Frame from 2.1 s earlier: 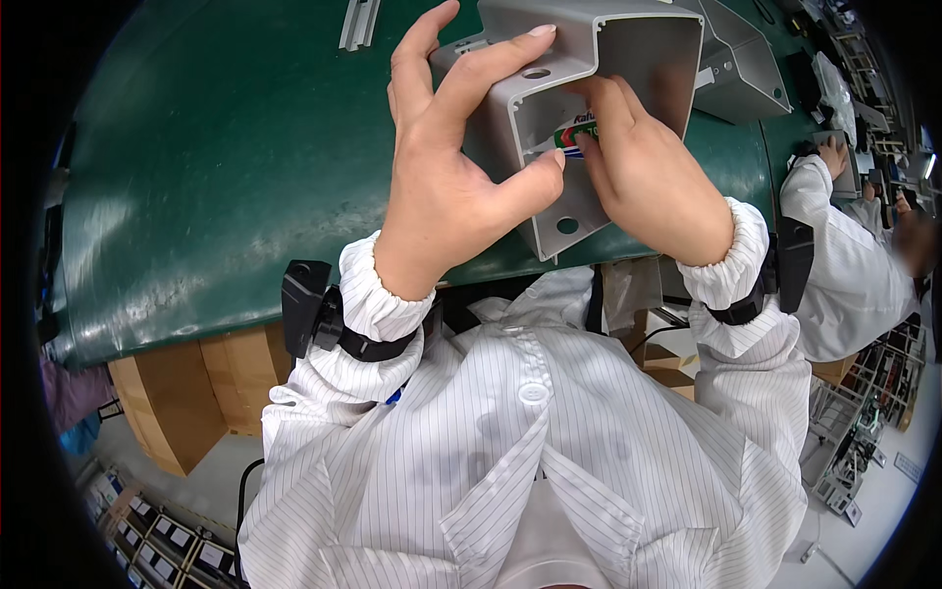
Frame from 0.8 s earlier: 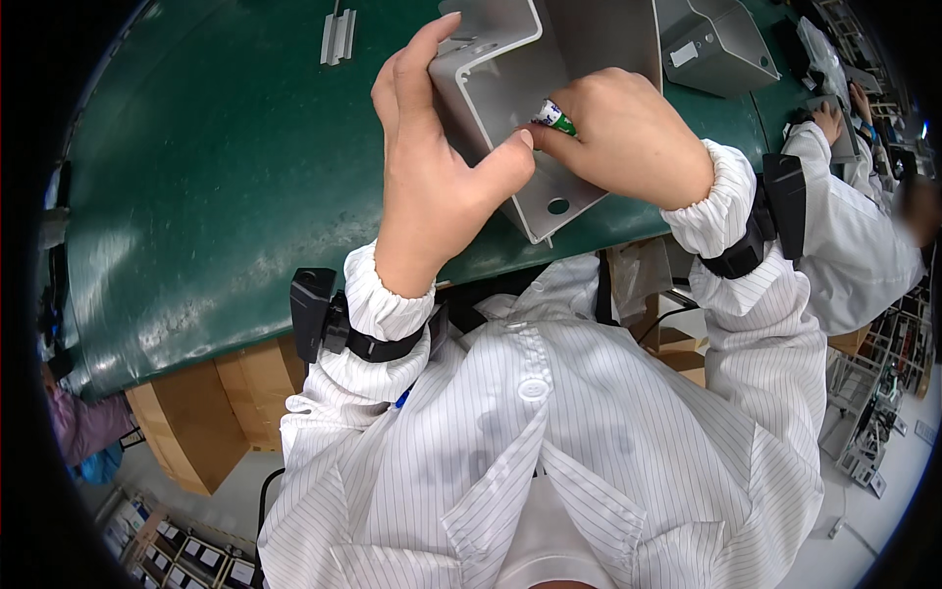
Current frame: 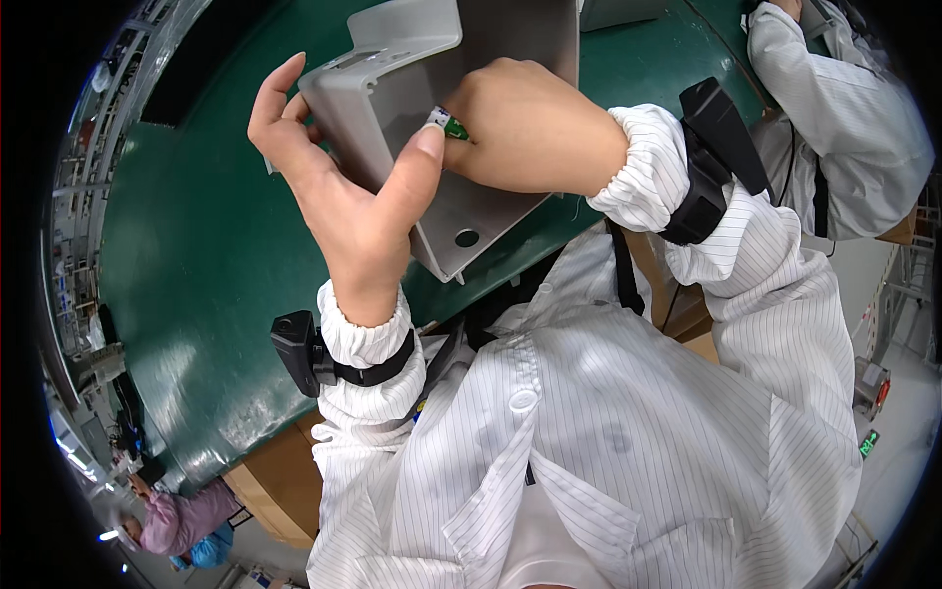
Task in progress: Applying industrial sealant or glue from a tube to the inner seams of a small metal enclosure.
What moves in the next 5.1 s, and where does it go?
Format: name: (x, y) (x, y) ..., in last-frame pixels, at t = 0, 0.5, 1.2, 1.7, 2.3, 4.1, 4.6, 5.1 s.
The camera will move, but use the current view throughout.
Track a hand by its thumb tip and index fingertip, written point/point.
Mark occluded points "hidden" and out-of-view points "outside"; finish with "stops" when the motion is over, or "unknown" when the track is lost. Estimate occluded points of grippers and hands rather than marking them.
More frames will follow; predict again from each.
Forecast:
gray metal enclosure: (434, 118) (459, 110) (483, 99) (487, 98) (519, 92) (494, 92) (485, 92) (484, 90)
green and white sealant tube: (449, 125) (463, 122) (477, 113) (484, 114) hidden hidden hidden hidden
left hand: (433, 129)/(298, 62) (459, 125)/(353, 38) (486, 113)/(385, 14) (494, 108)/(391, 6) (552, 86)/outside (511, 91)/outside (518, 90)/outside (523, 101)/outside
right hand: (428, 151)/(474, 137) (444, 142)/(479, 141) (471, 134)/(495, 133) (488, 134)/(500, 125) (496, 127)/(520, 127) (499, 116)/(526, 91) (506, 112)/(535, 91) (499, 113)/(530, 94)

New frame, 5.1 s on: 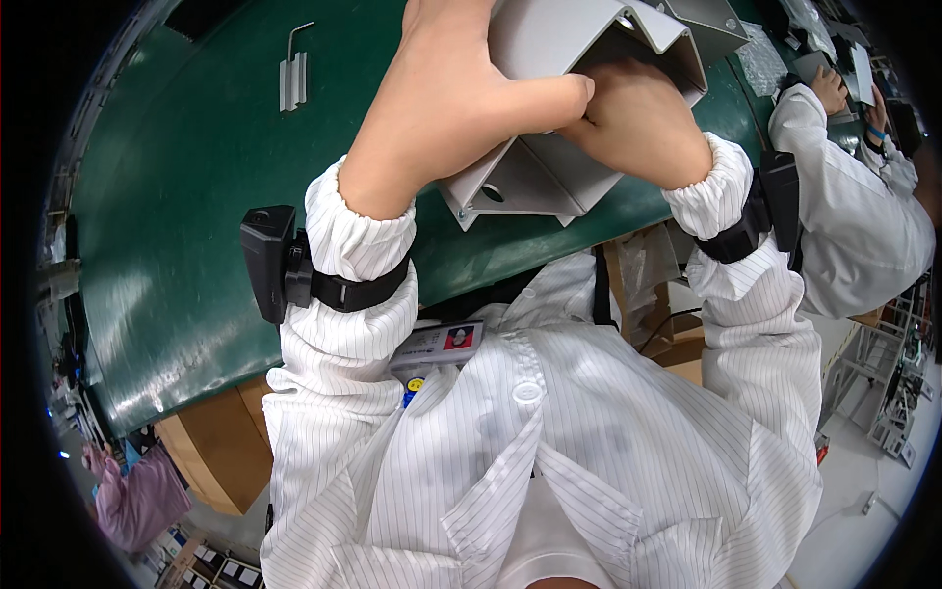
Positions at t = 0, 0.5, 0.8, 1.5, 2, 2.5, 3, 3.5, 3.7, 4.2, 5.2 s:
gray metal enclosure: (562, 88) (546, 78) (541, 76) (555, 80) (567, 85) (575, 88) (590, 84) (542, 118) (573, 103) (581, 108) (572, 111)
green and white sealant tube: hidden (538, 96) (525, 94) (544, 103) (559, 117) (563, 122) (578, 119) (518, 133) hidden hidden (572, 122)
left hand: (598, 113)/outside (549, 55)/outside (533, 56)/outside (551, 63)/outside (573, 79)/outside (595, 86)/outside (665, 96)/outside (649, 119)/outside (680, 112)/outside (686, 125)/outside unknown
right hand: (541, 114)/(573, 105) (510, 112)/(535, 100) (498, 111)/(512, 84) (515, 116)/(530, 96) (530, 122)/(549, 108) (534, 124)/(553, 109) (544, 120)/(573, 115) (482, 143)/(511, 137) (502, 137)/(525, 127) (519, 132)/(524, 126) (529, 118)/(540, 117)

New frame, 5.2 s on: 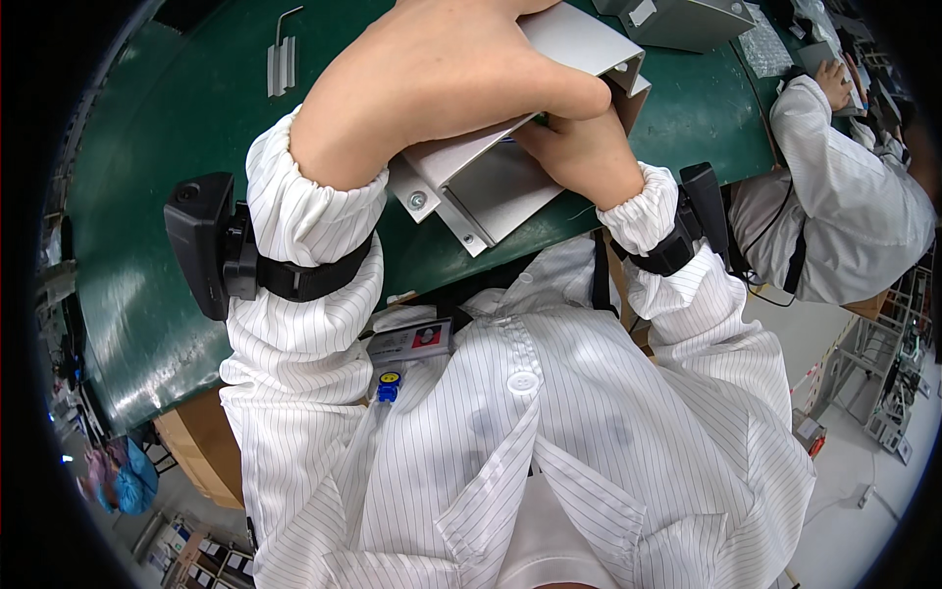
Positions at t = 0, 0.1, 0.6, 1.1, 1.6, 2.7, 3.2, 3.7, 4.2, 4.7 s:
gray metal enclosure: (517, 118) (516, 118) (514, 118) (510, 117) (513, 116) (505, 112) (511, 108) (497, 73) (495, 77) (482, 80)
green and white sealant tube: (539, 119) (537, 118) (538, 115) (544, 114) (557, 111) (573, 104) (570, 123) (538, 93) stops
right hand: (494, 118)/(507, 115) (496, 119)/(512, 115) (502, 120)/(516, 111) (509, 118)/(518, 109) (522, 110)/(539, 107) (531, 97)/(562, 108) (545, 117)/(571, 124) (527, 99)/(555, 101) (515, 106)/(557, 105) (525, 101)/(554, 96)

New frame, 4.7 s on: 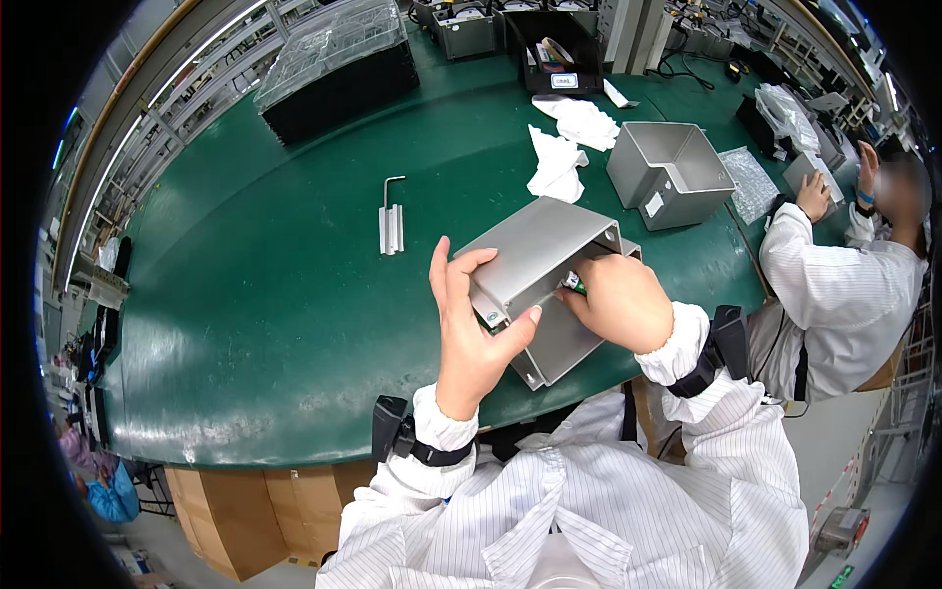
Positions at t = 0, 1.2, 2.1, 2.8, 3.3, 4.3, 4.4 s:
gray metal enclosure: (545, 284) (559, 274) (592, 262) (598, 272) stops
green and white sealant tube: (575, 283) (590, 300) (591, 277) stops
left hand: (530, 317)/(493, 254) (555, 268)/(522, 197) (615, 232)/(582, 162) (629, 238)/(595, 169) (653, 262)/(625, 184) stops

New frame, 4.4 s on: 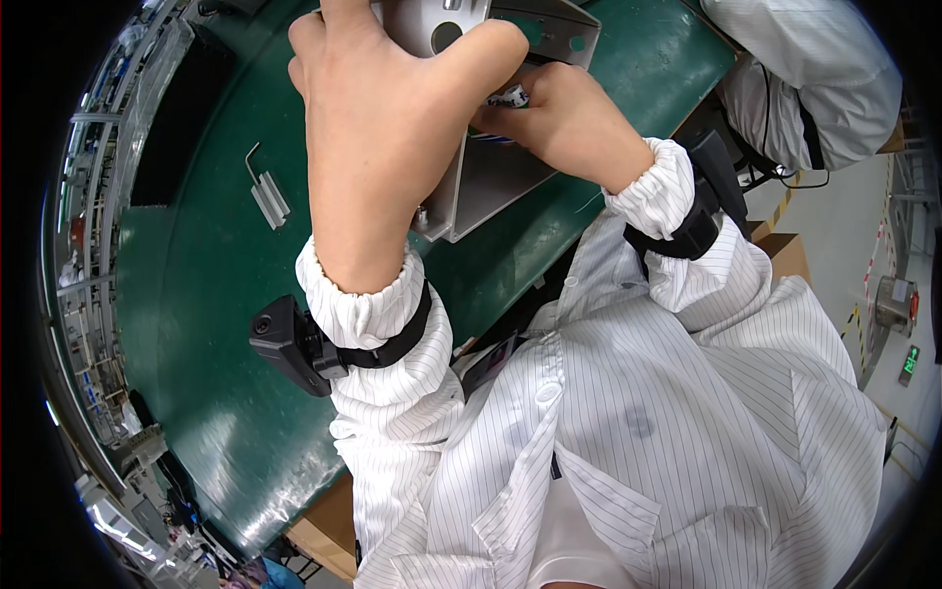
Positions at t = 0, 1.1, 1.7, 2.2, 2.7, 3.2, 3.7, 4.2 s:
gray metal enclosure: (471, 96) (479, 100) (477, 104) (476, 105) (472, 92) (475, 95) (472, 93) (452, 81)
left hand: (535, 32)/outside (547, 54)/outside (552, 52)/outside (553, 49)/outside (551, 78)/outside (563, 77)/outside (496, 53)/outside (544, 68)/outside
right hand: (473, 120)/(495, 113) (496, 118)/(514, 105) (494, 116)/(514, 107) (494, 115)/(517, 107) (498, 127)/(522, 123) (501, 142)/(527, 138) (497, 138)/(519, 137) (502, 129)/(526, 130)

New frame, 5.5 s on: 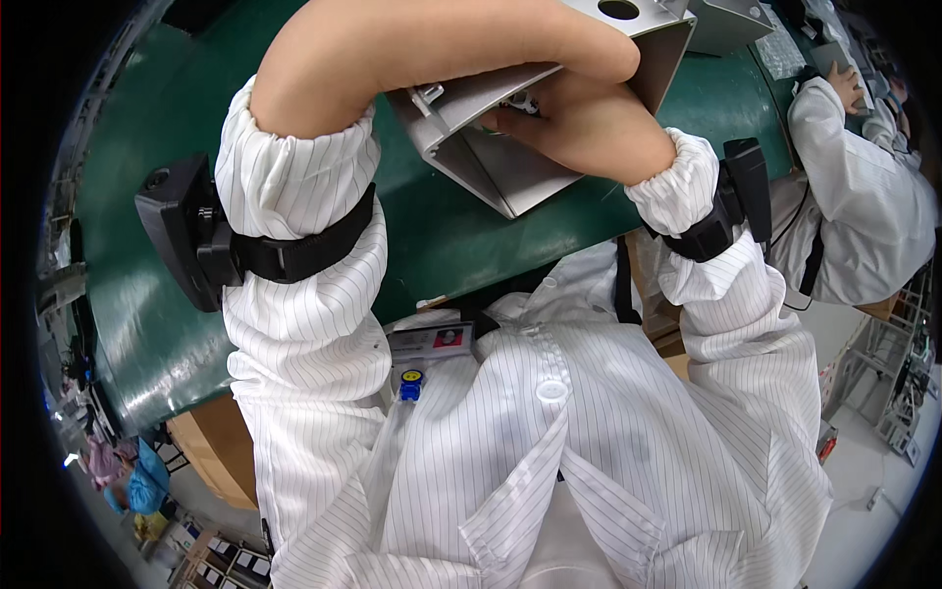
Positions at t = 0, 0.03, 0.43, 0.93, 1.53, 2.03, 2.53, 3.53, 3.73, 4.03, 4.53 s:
gray metal enclosure: (537, 74) (534, 76) (528, 86) (534, 102) (575, 98) (566, 93) (580, 90) (566, 86) stops
left hand: (693, 82)/outside (716, 47)/outside (671, 37)/outside (662, 164)/outside (691, 129)/outside (709, 96)/outside (719, 107)/outside (669, 85)/outside (651, 86)/outside (662, 73)/outside (657, 78)/outside
right hand: (491, 125)/(510, 105) (490, 124)/(509, 102) (494, 125)/(516, 111) (491, 124)/(506, 103) (490, 112)/(508, 93) (493, 110)/(510, 99) (515, 112)/(536, 108) (530, 118)/(555, 116) (538, 122)/(573, 126) (537, 118)/(572, 127) (542, 114)/(574, 124)

